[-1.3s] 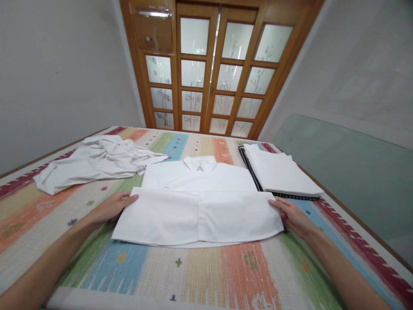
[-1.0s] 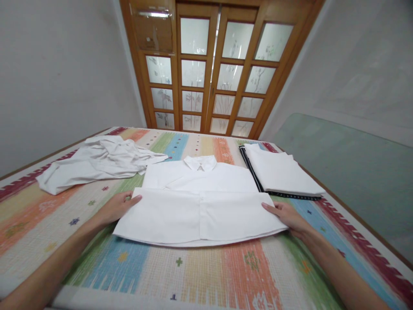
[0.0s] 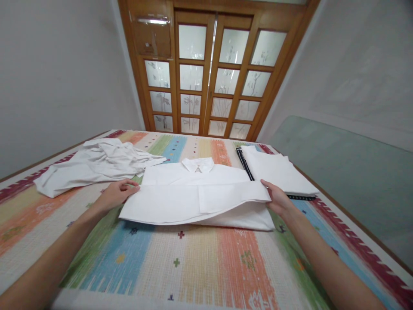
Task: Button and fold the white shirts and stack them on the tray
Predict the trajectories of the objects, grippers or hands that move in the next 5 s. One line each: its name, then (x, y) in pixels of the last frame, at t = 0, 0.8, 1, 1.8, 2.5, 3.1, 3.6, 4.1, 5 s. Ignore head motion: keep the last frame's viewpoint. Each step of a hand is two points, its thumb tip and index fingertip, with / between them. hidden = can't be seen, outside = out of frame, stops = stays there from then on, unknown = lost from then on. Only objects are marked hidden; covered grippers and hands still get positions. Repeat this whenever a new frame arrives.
left hand: (142, 188)/(139, 188) (141, 183)/(140, 179) (143, 170)/(146, 169) (149, 178)/(144, 178) (145, 177)/(140, 181) (144, 182)/(139, 184) (141, 198)/(134, 201) (133, 215)/(131, 207) (162, 201)/(161, 194)
right hand: (257, 181)/(253, 183) (255, 184)/(251, 184) (255, 175)/(248, 174) (246, 185)/(244, 177) (245, 174)/(249, 169) (247, 175)/(243, 168) (243, 176)/(244, 168) (259, 207)/(262, 200) (235, 208)/(234, 202)

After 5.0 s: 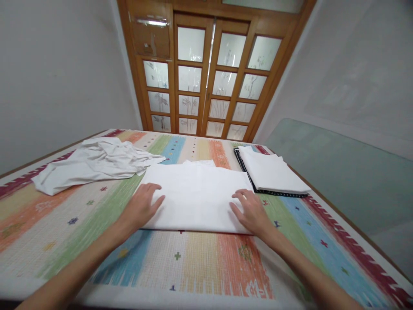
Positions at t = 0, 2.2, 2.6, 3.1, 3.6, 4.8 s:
left hand: (163, 198)/(161, 192) (189, 161)/(186, 164) (186, 159)/(187, 161) (188, 162)/(186, 164) (188, 158)/(187, 161) (182, 162)/(184, 164)
right hand: (233, 204)/(232, 199) (211, 162)/(210, 165) (212, 164)/(211, 165) (213, 162)/(212, 167) (214, 161)/(213, 164) (214, 164)/(214, 167)

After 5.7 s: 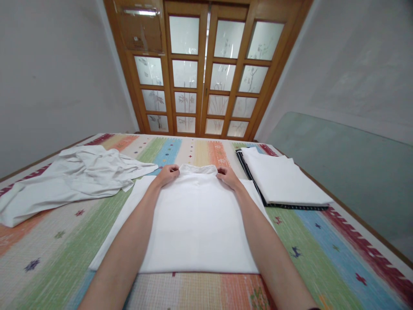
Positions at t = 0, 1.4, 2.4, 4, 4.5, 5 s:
left hand: (179, 173)/(180, 174) (172, 188)/(171, 178) (203, 277)/(214, 254) (156, 197)/(160, 197) (169, 198)/(167, 180) (170, 200)/(169, 185)
right hand: (217, 176)/(214, 174) (223, 188)/(229, 178) (191, 187)/(193, 167) (230, 193)/(238, 173) (238, 203)/(243, 181) (233, 206)/(230, 191)

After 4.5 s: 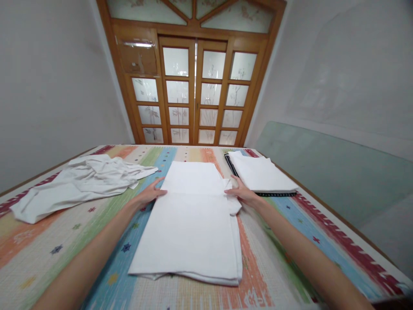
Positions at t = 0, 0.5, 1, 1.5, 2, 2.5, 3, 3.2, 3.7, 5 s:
left hand: (169, 192)/(166, 180) (170, 191)/(169, 183) (166, 183)/(162, 178) (157, 181)/(150, 179) (167, 177)/(161, 175) (172, 188)/(173, 183) (180, 196)/(181, 185) (177, 196)/(178, 186) (190, 190)/(191, 185) (175, 207)/(174, 207)
right hand: (224, 192)/(229, 177) (221, 195)/(219, 184) (223, 182)/(225, 176) (235, 175)/(239, 175) (223, 174)/(226, 174) (203, 193)/(202, 186) (209, 194)/(210, 183) (217, 193)/(218, 183) (192, 235)/(188, 210) (224, 200)/(224, 202)

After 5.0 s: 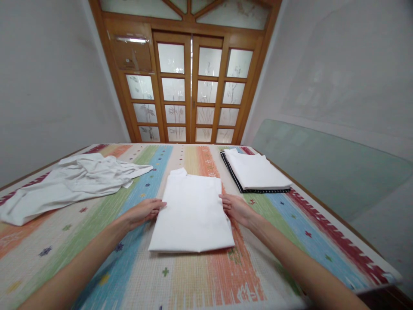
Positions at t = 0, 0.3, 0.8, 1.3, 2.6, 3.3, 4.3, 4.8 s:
white collared shirt: (192, 211) (192, 214) (194, 215) (226, 184) (255, 169) stops
white long-sleeved shirt: (72, 183) (72, 183) (72, 183) (72, 183) (72, 183) (72, 183) (76, 174) (117, 190)
left hand: (168, 205)/(168, 205) (174, 201)/(176, 204) (178, 204)/(179, 195) (204, 182)/(201, 169) (238, 167)/(235, 158) (257, 186)/(256, 176) (118, 182)/(113, 181) (176, 195)/(176, 198)
right hand: (218, 197)/(219, 199) (212, 201)/(212, 200) (214, 207)/(210, 194) (245, 182)/(240, 169) (271, 169)/(277, 163) (253, 166)/(254, 164) (211, 185)/(207, 177) (187, 182)/(184, 176)

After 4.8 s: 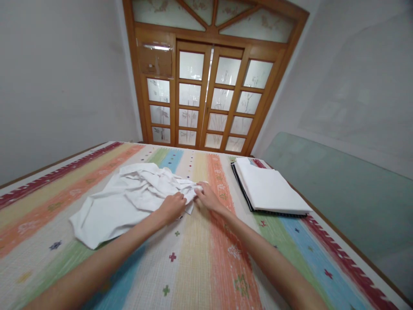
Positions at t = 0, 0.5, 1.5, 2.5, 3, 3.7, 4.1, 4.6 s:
white long-sleeved shirt: (132, 199) (149, 197) (164, 208) (174, 233) (177, 231) (189, 214) (179, 196) (178, 205)
left hand: (183, 204)/(184, 207) (173, 212)/(168, 216) (214, 253)/(211, 251) (179, 217)/(156, 226) (177, 177)/(172, 172) (145, 171)/(157, 162) (115, 150)/(125, 145) (189, 176)/(194, 164)
right hand: (195, 191)/(194, 185) (219, 185)/(215, 184) (195, 208)/(198, 197) (222, 180)/(220, 176) (224, 192)/(222, 190) (235, 165)/(231, 164) (221, 155)/(219, 156) (210, 168)/(218, 171)

